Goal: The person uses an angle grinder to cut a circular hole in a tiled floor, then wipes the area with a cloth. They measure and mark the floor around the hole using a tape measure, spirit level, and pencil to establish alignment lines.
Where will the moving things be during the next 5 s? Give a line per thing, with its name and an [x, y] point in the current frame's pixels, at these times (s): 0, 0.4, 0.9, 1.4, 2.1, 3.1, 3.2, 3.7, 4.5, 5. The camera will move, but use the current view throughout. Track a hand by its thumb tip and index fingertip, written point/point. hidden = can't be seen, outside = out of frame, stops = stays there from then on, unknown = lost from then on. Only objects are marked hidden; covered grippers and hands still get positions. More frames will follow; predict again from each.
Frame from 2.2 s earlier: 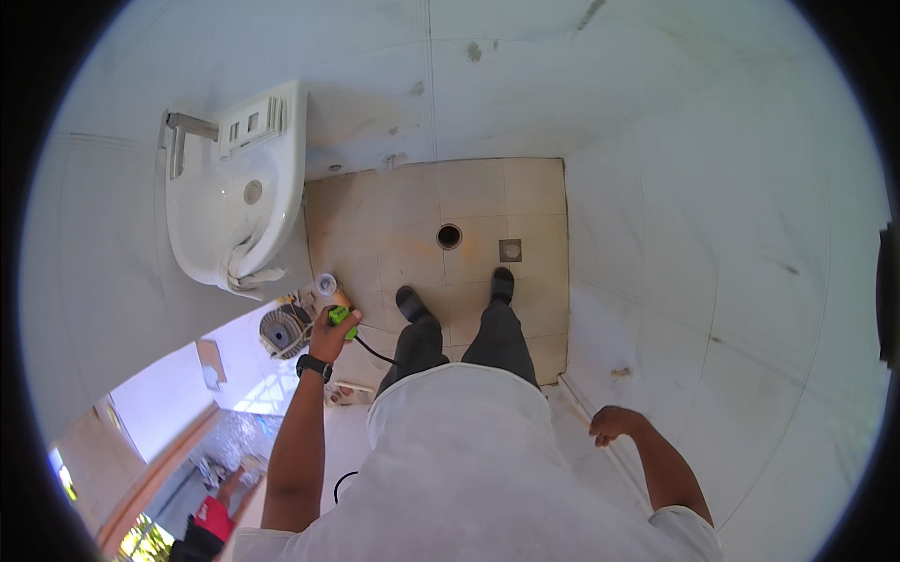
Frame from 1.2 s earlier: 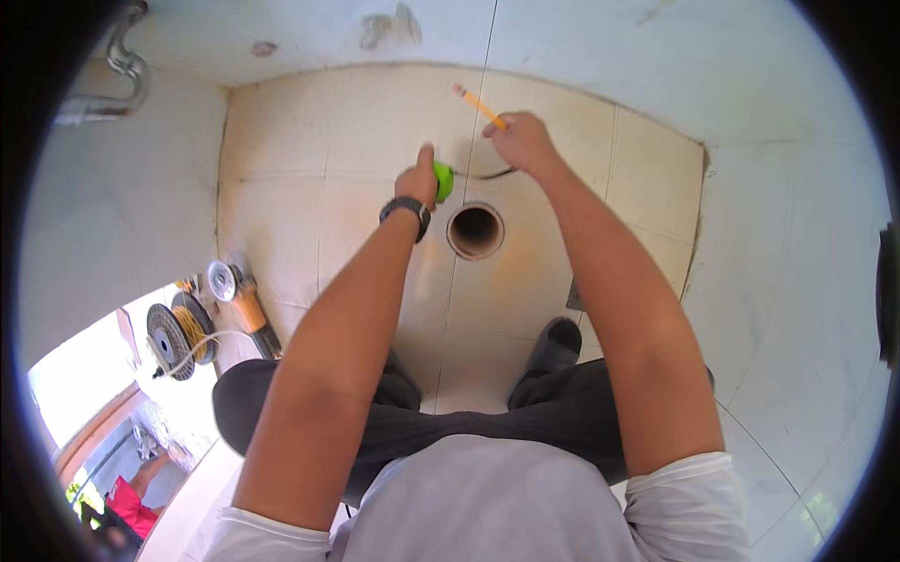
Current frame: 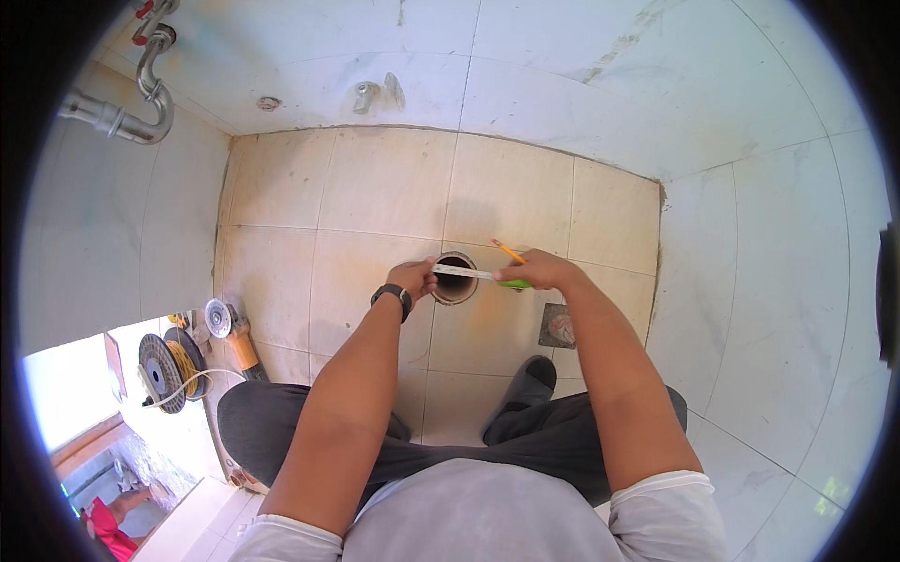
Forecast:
green tape measure: [515, 281] [559, 300] [549, 303] [544, 301] [550, 297] [550, 290] [548, 293] [539, 291] stops
yellow pencil: [509, 251] [545, 278] [540, 284] [532, 286] [535, 279] [548, 274] [551, 273] [539, 274] [530, 273] [531, 275]
left hand: [432, 258]/[432, 265] [431, 278]/[431, 275] stops
right hand: [498, 280]/[514, 284] [547, 308]/[551, 289] [544, 313]/[550, 293] [541, 314]/[546, 292] [537, 303]/[545, 288] [535, 287]/[564, 289] [535, 288]/[564, 286] [530, 288]/[544, 288] [535, 290]/[542, 288] [526, 303]/[542, 286]

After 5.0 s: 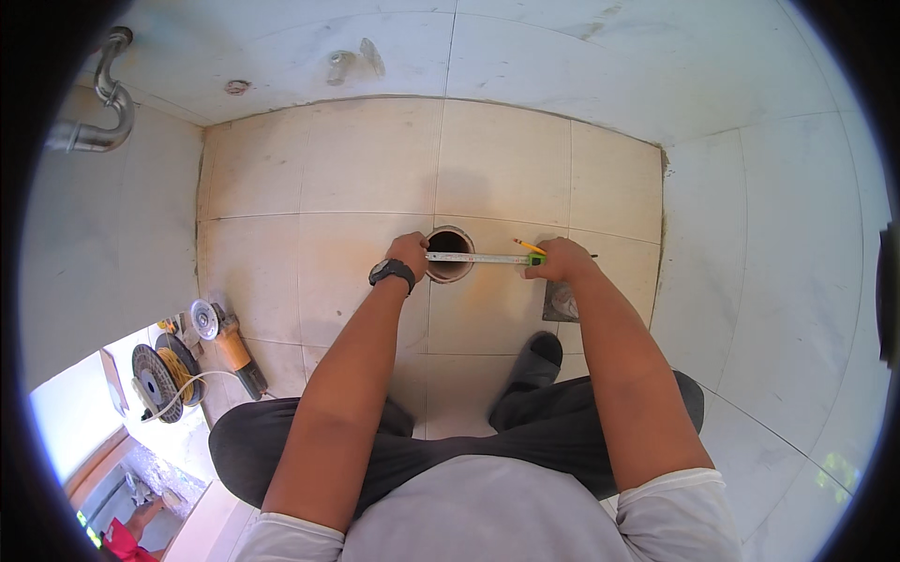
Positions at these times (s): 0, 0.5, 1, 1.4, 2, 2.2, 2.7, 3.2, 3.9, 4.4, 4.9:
green tape measure: [537, 260] [542, 281] [542, 281] [542, 281] [542, 281] [542, 281] [536, 281] [542, 267] stops
yellow pencil: [530, 246] [556, 195] [580, 207] [554, 229] [575, 224] [563, 269] [526, 287] [538, 259] stops
orange spirit level: hidden [161, 329] [161, 329] [171, 349] [189, 382] [207, 414] [283, 213] [383, 185] [384, 206] [413, 208] [409, 209]
left hand: [423, 248]/[424, 245] [304, 232]/[303, 225] [191, 339]/[192, 342] [186, 317]/[182, 321] [200, 414]/[203, 418] [209, 454]/[216, 455] [231, 268]/[231, 260] [366, 215]/[367, 225] [392, 255]/[385, 247] [415, 254]/[405, 246] [412, 255]/[403, 246]
right hand: [526, 276]/[542, 258] [553, 216]/[576, 206] [581, 229]/[602, 231] [551, 249]/[569, 248] [581, 241]/[587, 226] [573, 288]/[561, 252] [542, 303]/[539, 270] [544, 283]/[537, 258] stops

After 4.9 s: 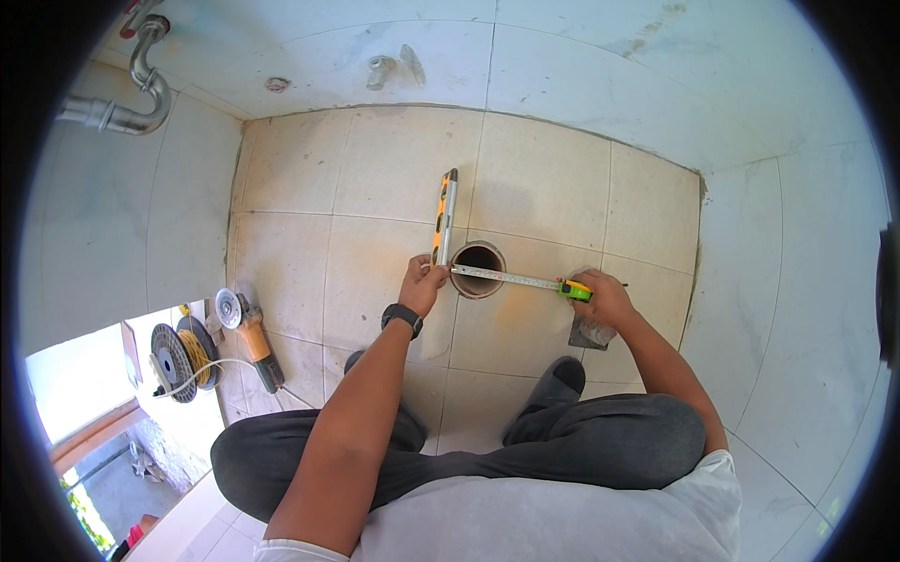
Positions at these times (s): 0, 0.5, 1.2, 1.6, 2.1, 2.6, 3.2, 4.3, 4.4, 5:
green tape measure: [574, 289] [573, 289] [574, 289] [574, 288] [573, 288] [574, 289] [573, 305] [614, 268] stops
yellow pencil: [575, 284] [571, 281] [573, 281] [572, 279] [571, 279] [573, 277] [574, 266] [617, 250] [621, 250] [628, 249]
orange spirit level: [443, 221] [445, 222] [450, 224] [449, 223] [450, 224] [451, 213] [472, 198] stops
left hand: [443, 266]/[434, 257] [445, 268]/[435, 258] [446, 272]/[438, 262] [445, 271]/[438, 262] [445, 273]/[437, 262] [452, 257]/[430, 245] [482, 240]/[446, 224] [497, 283]/[489, 240] [513, 297]/[509, 251] [560, 335]/[562, 322]
right hand: [576, 301]/[575, 283] [575, 301]/[574, 283] [576, 301]/[573, 282] [576, 300]/[574, 281] [575, 300]/[573, 281] [573, 306]/[574, 272] [565, 306]/[577, 264] [618, 283]/[610, 263] [624, 280]/[616, 265] [624, 279]/[614, 266]

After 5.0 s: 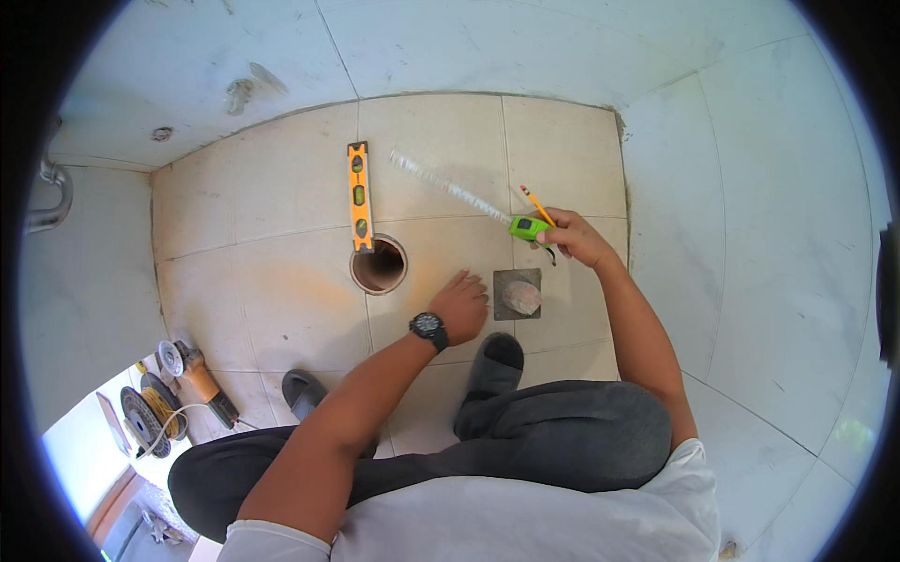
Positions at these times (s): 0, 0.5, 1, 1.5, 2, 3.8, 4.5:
green tape measure: [529, 228] [491, 257] stops
yellow pencil: [537, 205] [496, 239] [491, 247] [495, 242] [488, 240] [492, 242] [495, 238]
left hand: [486, 311]/[486, 297] [356, 284]/[342, 272] [362, 276]/[355, 257] [364, 273]/[359, 259] [360, 273]/[355, 258] [385, 224]/[357, 207] [385, 225]/[362, 210]
right hand: [539, 239]/[527, 226] [495, 267]/[493, 250] [494, 273]/[497, 244] [501, 272]/[502, 248] stops

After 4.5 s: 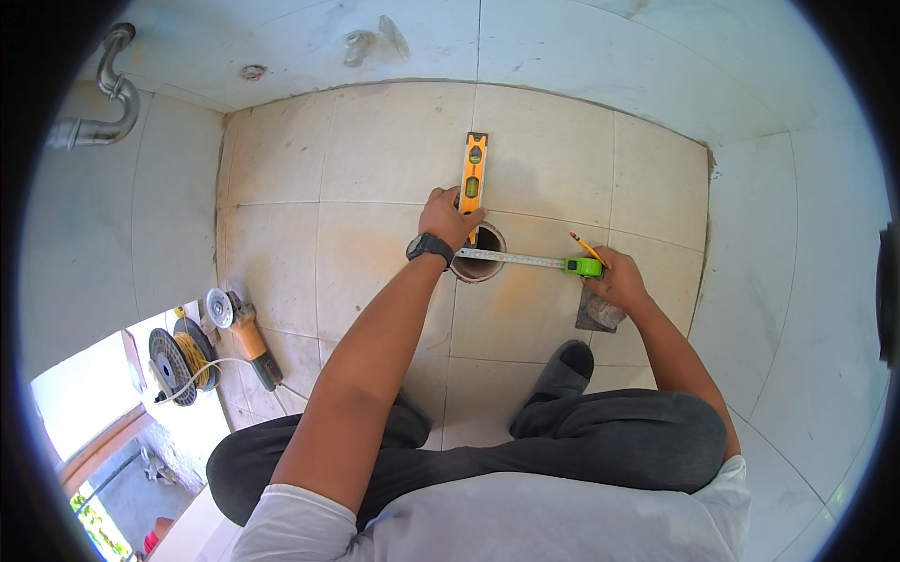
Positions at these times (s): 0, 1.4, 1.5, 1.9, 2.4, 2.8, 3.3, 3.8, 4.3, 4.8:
left hand: [484, 214]/[460, 194] [469, 225]/[473, 195] stops

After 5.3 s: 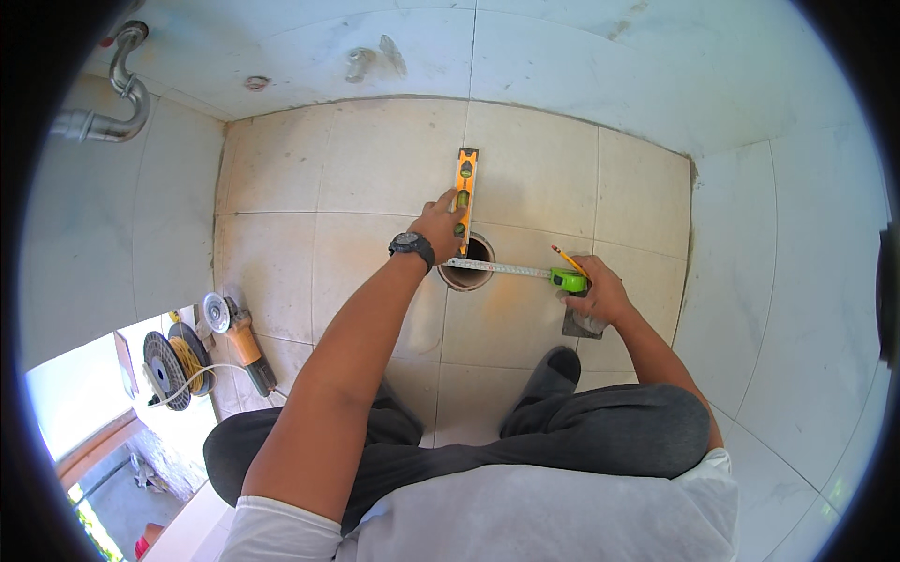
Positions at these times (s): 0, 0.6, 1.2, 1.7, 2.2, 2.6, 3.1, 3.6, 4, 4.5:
green tape measure: [568, 281] [558, 302] [558, 302] hidden hidden hidden hidden [554, 299] [560, 302] [584, 199]
yellow pencil: [568, 260] [584, 226] [491, 245] [488, 263] [489, 260] [485, 263] [478, 263] [533, 291] [549, 254] [574, 186]
orange spirit level: [464, 201] [460, 199] [463, 193] [461, 191] [464, 190] [466, 189] [470, 190] [483, 192] [502, 209] [502, 209]
left hand: [460, 242]/[463, 208] [460, 243]/[464, 209] [459, 247]/[464, 212] [460, 247]/[464, 212] [459, 247]/[464, 213] [458, 247]/[461, 213] [456, 248]/[461, 214] [451, 246]/[458, 214] [450, 220]/[445, 194] [550, 144]/[553, 178]
right hand: [568, 301]/[573, 259] [577, 251]/[586, 246] [485, 246]/[481, 236] [478, 260]/[476, 249] [482, 255]/[477, 242] [481, 265]/[475, 254] [477, 276]/[470, 255] [548, 303]/[548, 282] [559, 323]/[549, 291] [560, 162]/[539, 172]

